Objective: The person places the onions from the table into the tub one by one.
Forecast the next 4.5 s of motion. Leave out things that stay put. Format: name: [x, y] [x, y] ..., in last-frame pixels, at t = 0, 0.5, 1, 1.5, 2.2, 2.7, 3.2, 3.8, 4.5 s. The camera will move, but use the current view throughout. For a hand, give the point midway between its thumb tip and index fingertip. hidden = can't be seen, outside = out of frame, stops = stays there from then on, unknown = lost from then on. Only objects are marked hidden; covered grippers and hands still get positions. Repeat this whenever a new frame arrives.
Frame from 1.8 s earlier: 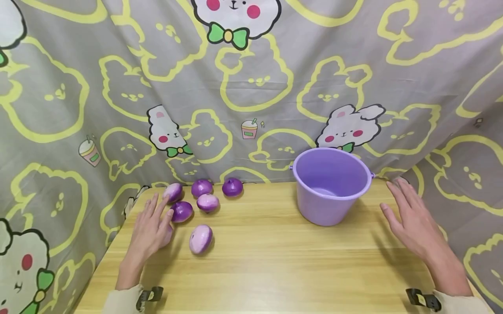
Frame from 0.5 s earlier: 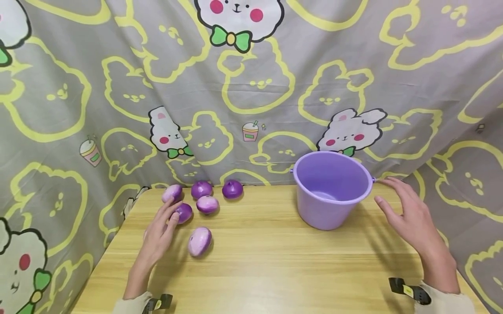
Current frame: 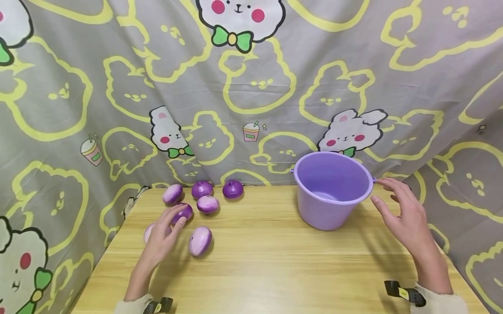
purple plastic bucket: [331, 190] [331, 190] [331, 190] [331, 191] [325, 191] [317, 193] [312, 195] [300, 199] [284, 206]
left hand: [183, 214] [190, 219] [194, 222] [193, 222] [195, 222] [199, 225] [202, 227] [204, 229] [207, 232]
right hand: [378, 190] [371, 192] [363, 199] [360, 203] [354, 206] [346, 208] [339, 209] [331, 214] [313, 222]

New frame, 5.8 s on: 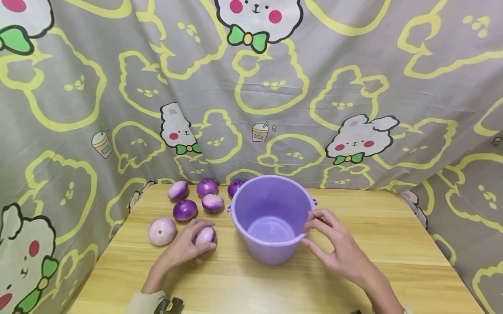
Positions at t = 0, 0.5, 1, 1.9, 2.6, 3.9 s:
purple plastic bucket: [272, 219] [266, 226] [263, 229] [265, 230] [266, 231] [276, 230]
purple and white onion: [205, 239] [206, 239] [205, 239] [201, 235] [199, 234] [197, 230]
left hand: [214, 237] [214, 238] [213, 237] [210, 233] [208, 232] [207, 228]
right hand: [304, 240] [298, 249] [295, 254] [297, 256] [299, 256] [314, 254]

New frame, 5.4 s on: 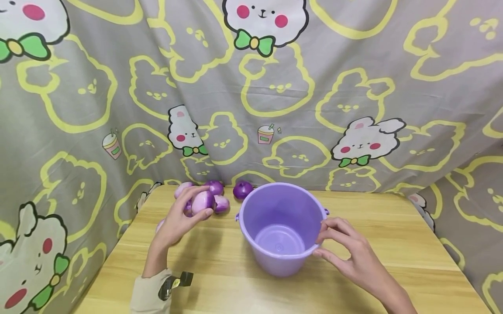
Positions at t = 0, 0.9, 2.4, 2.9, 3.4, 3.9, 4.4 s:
purple and white onion: [203, 203] [203, 198] [209, 196] [214, 194] [219, 195] [220, 197] [229, 200]
left hand: [209, 201] [210, 197] [215, 196] [219, 193] [224, 195] [227, 196] [237, 199]

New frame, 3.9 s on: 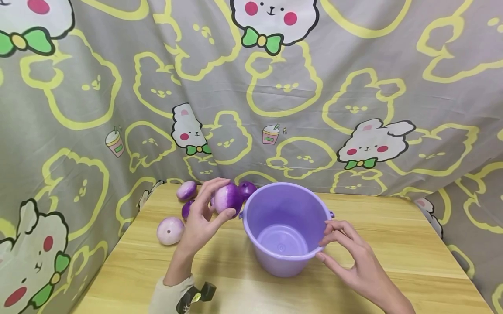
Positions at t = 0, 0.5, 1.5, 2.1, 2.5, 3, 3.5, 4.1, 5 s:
purple and white onion: [228, 200] [238, 204] [257, 209] [266, 212] [267, 216] [273, 228] [294, 247] stops
left hand: [231, 197] [241, 201] [258, 211] [267, 218] [271, 223] [274, 229] [272, 226] [256, 214] [234, 203]

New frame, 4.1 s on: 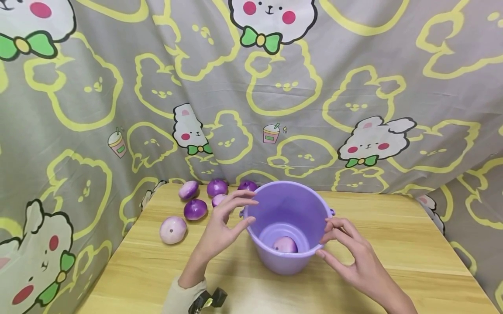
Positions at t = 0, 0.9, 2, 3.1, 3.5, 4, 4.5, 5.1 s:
left hand: [256, 213] [234, 202] [213, 196] [200, 198] [199, 198] [198, 205] [192, 213] [187, 217]

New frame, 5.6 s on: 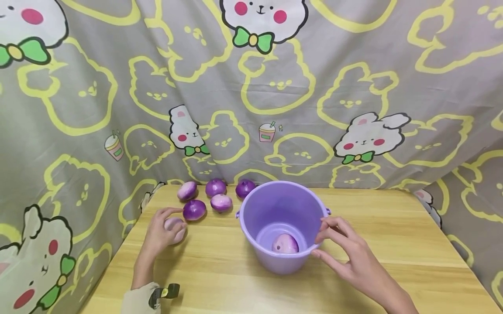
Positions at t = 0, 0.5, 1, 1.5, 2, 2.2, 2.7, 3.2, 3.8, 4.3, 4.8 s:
purple and white onion: [174, 231] [174, 231] [174, 230] [173, 230] [173, 229] [172, 229] [168, 225] [168, 222] [172, 217] [174, 211] [177, 207]
left hand: [182, 220] [180, 224] [180, 227] [178, 227] [176, 227] [176, 227] [171, 223] [171, 220] [175, 215] [178, 209] [180, 204]

